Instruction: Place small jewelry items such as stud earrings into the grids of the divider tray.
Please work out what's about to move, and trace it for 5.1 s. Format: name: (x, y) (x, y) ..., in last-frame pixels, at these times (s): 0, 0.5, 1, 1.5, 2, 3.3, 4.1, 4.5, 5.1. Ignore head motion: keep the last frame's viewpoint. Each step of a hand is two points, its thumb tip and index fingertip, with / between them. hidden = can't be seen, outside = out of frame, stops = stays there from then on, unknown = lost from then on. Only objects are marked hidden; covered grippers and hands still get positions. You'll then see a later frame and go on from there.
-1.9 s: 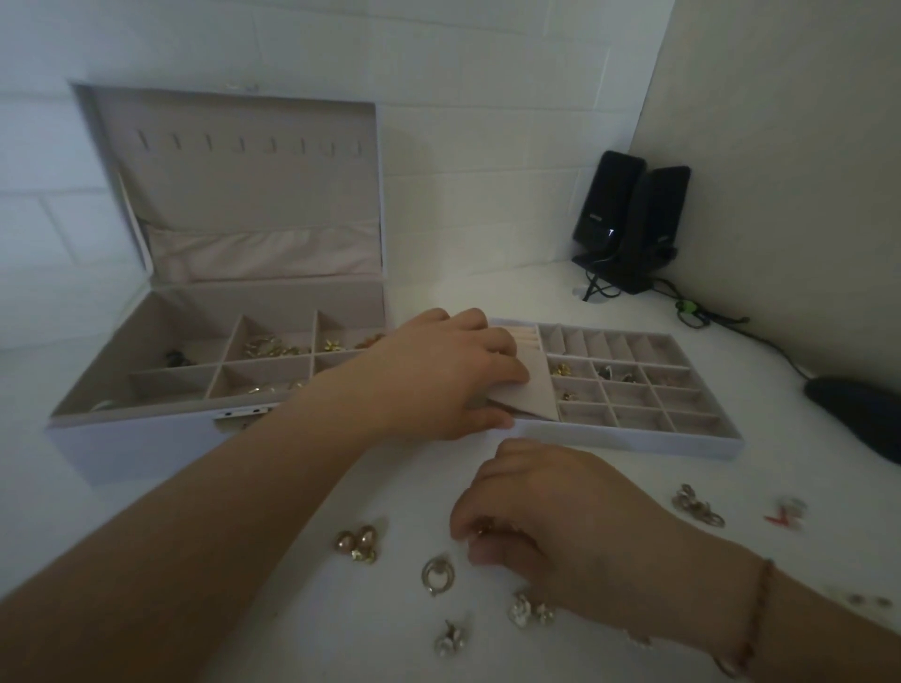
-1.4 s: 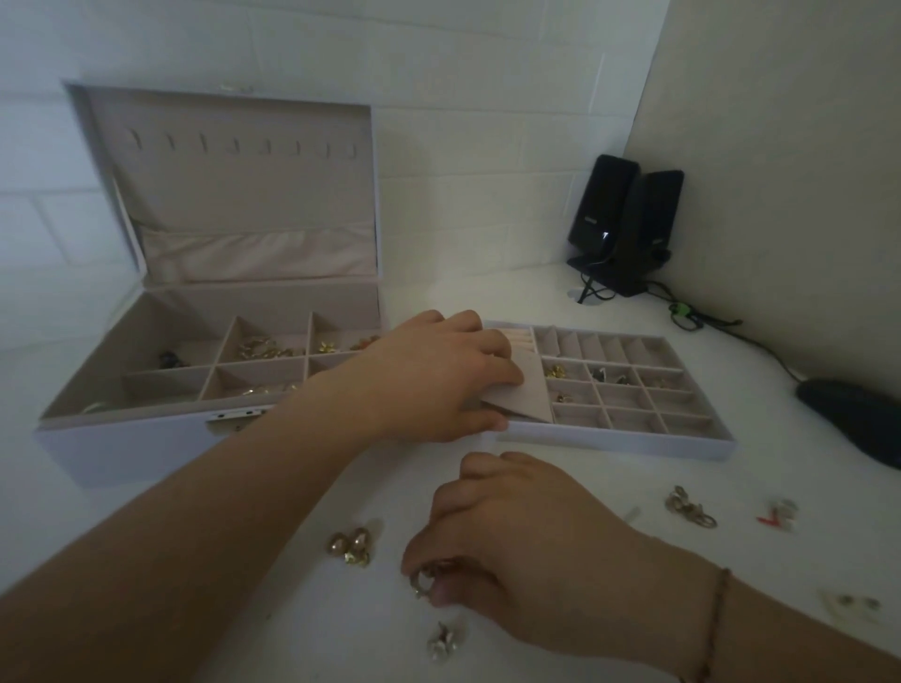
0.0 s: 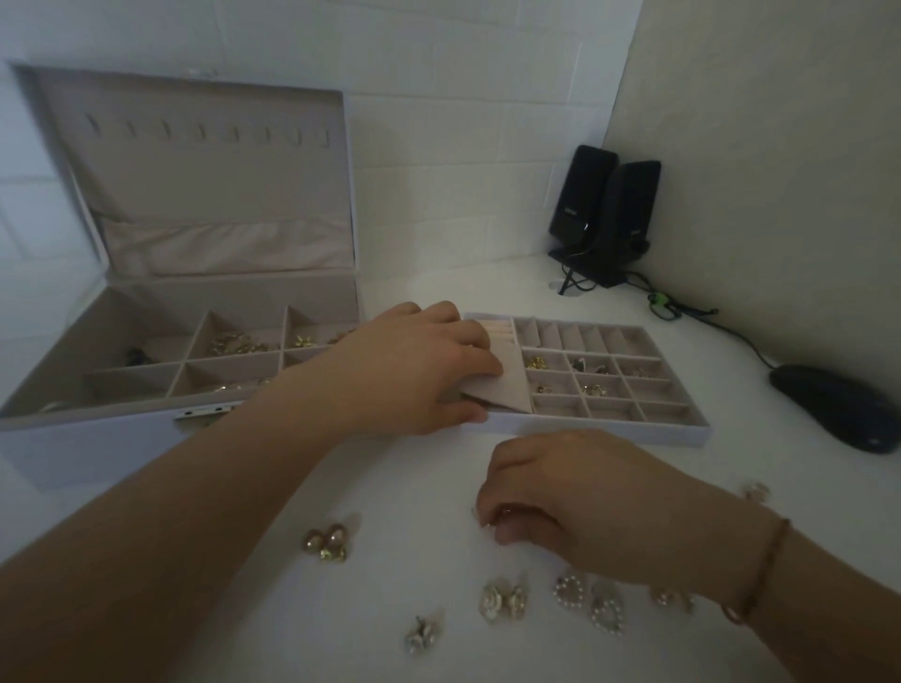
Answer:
small gold earrings: (493, 521) (641, 357) (646, 394) stops
gold ball earrings: (327, 542) (327, 542) (327, 542) (327, 542) hidden (635, 349) stops
red and pearl earrings: (756, 491) (756, 491) (756, 491) (756, 491) (756, 491) (756, 491) (756, 491) (751, 489) (616, 326)
right hand: (479, 517)/(467, 511) (645, 362)/(637, 357) (663, 361)/(661, 365) (523, 525)/(478, 482) (351, 566)/(297, 553) (637, 370)/(619, 368) (713, 390)/(700, 376) (738, 513)/(743, 507) (608, 328)/(617, 330)

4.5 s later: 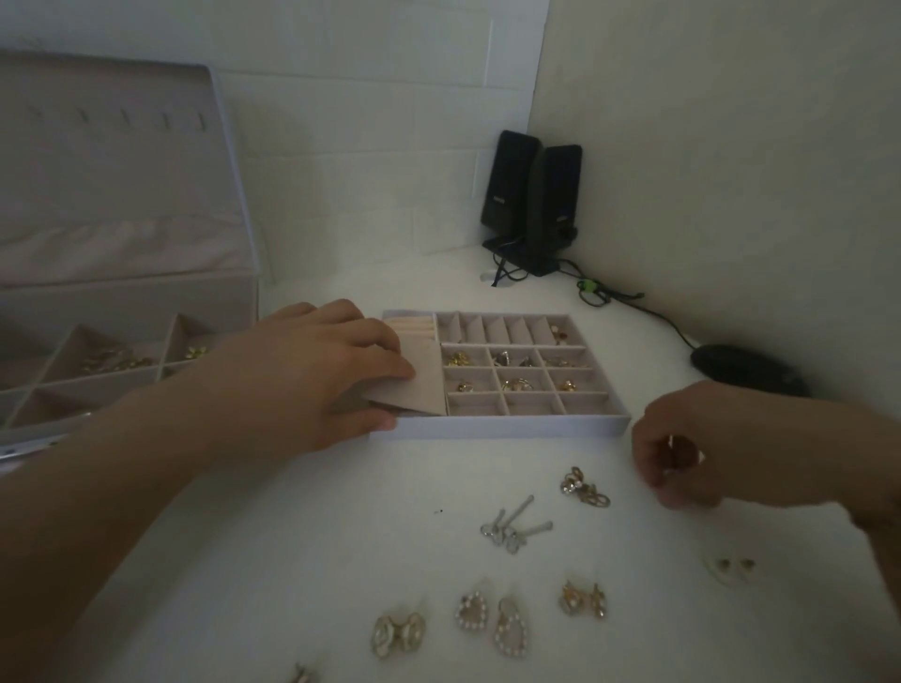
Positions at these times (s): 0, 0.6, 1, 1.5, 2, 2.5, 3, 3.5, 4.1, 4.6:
red and pearl earrings: (667, 476) (539, 316) (535, 333) (534, 330) (533, 332) (533, 332) (532, 324) (526, 329) stops
gold chain link earrings: (583, 487) (583, 487) (583, 487) (583, 487) (583, 487) (583, 487) (583, 487) (583, 487) (566, 441) (512, 356)
right hand: (656, 502)/(659, 496) (531, 318)/(540, 320) (538, 321)/(527, 324) (559, 321)/(529, 324) (555, 322)/(529, 316) (537, 337)/(532, 337) (527, 330)/(529, 331) (565, 456)/(550, 436) (569, 447)/(556, 442) (491, 374)/(464, 351)

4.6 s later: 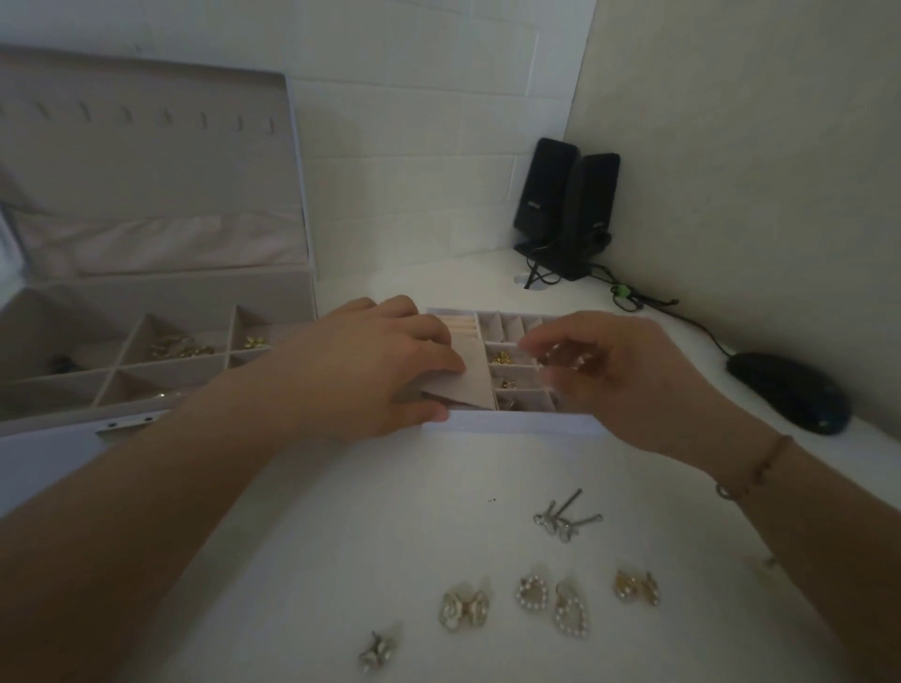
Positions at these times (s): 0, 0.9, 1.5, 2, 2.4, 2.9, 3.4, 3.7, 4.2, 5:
gold chain link earrings: (563, 355) (509, 405) stops
silver drop earrings: (563, 520) (554, 502) (561, 505) (564, 466) (574, 386) (564, 408) stops
pearl heart earrings: (552, 603) (552, 603) (552, 603) (552, 603) (552, 603) (547, 598) (633, 364) (632, 397) (627, 409) (627, 409)
tiny stud earrings: (782, 561) (782, 561) (782, 561) (782, 561) (782, 561) (782, 561) (782, 561) (782, 561) (709, 465) (615, 339)
right hand: (542, 371)/(519, 348) (574, 518)/(544, 473) (558, 493)/(566, 495) (567, 465)/(570, 464) (587, 397)/(584, 397) (558, 664)/(487, 587) (618, 384)/(608, 377) (627, 411)/(609, 404) unknown

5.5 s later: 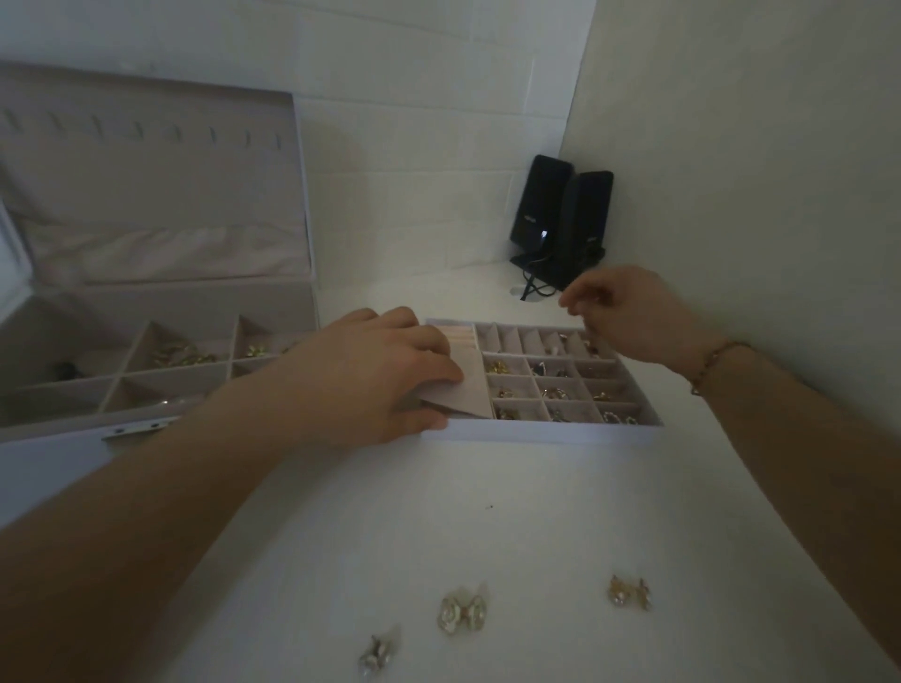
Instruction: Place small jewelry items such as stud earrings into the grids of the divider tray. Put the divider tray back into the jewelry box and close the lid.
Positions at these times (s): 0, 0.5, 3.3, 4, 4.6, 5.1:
silver pearl stud earrings: (374, 656) (374, 656) (438, 503) (498, 330) hidden hidden
left hand: (448, 416)/(463, 372) (448, 414)/(459, 374) (440, 402)/(466, 369) (433, 294)/(407, 174) (502, 433)/(494, 373) (494, 423)/(475, 352)
right hand: (575, 298)/(557, 303) (622, 641)/(621, 658) (437, 481)/(426, 492) (498, 329)/(487, 330) (600, 393)/(600, 362) (587, 439)/(596, 365)

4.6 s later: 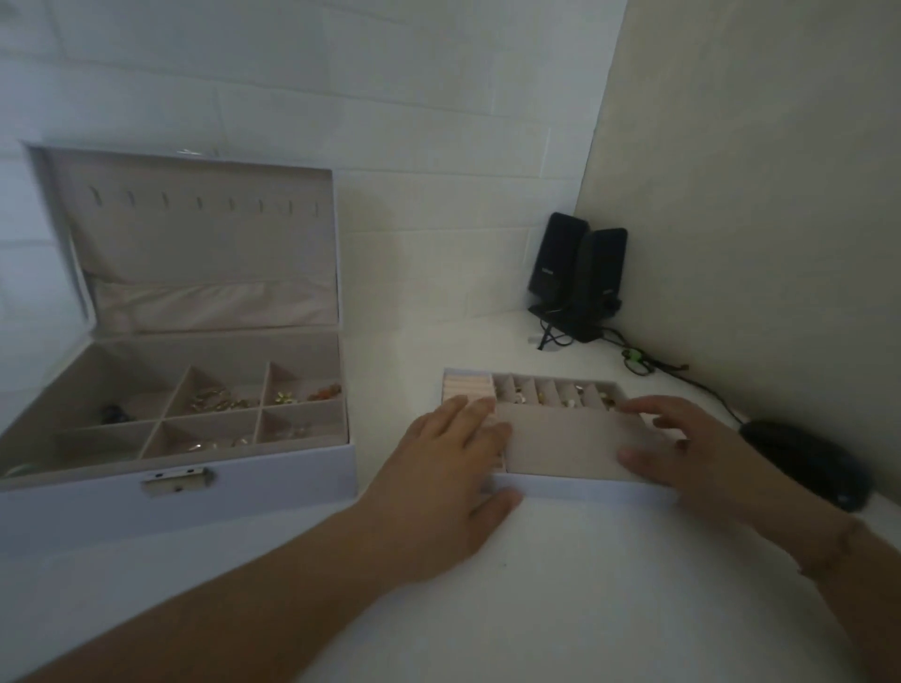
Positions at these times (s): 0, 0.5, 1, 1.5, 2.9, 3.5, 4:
divider tray with flap: (549, 434) (556, 433) (434, 343) (153, 374) (144, 401) hidden hidden
white lidded jewelry box: (183, 418) (183, 418) (183, 418) (183, 418) (157, 433) (148, 423) (186, 413)
left hand: (516, 488)/(510, 425) (509, 476)/(492, 404) (364, 407)/(348, 316) (28, 455)/(94, 374) outside (52, 490)/(31, 411) (92, 495)/(57, 405)
right hand: (616, 449)/(616, 417) (603, 497)/(611, 420) (488, 407)/(510, 323) (192, 438)/(276, 347) (341, 276)/(336, 259) (240, 527)/(300, 380) (304, 473)/(318, 377)

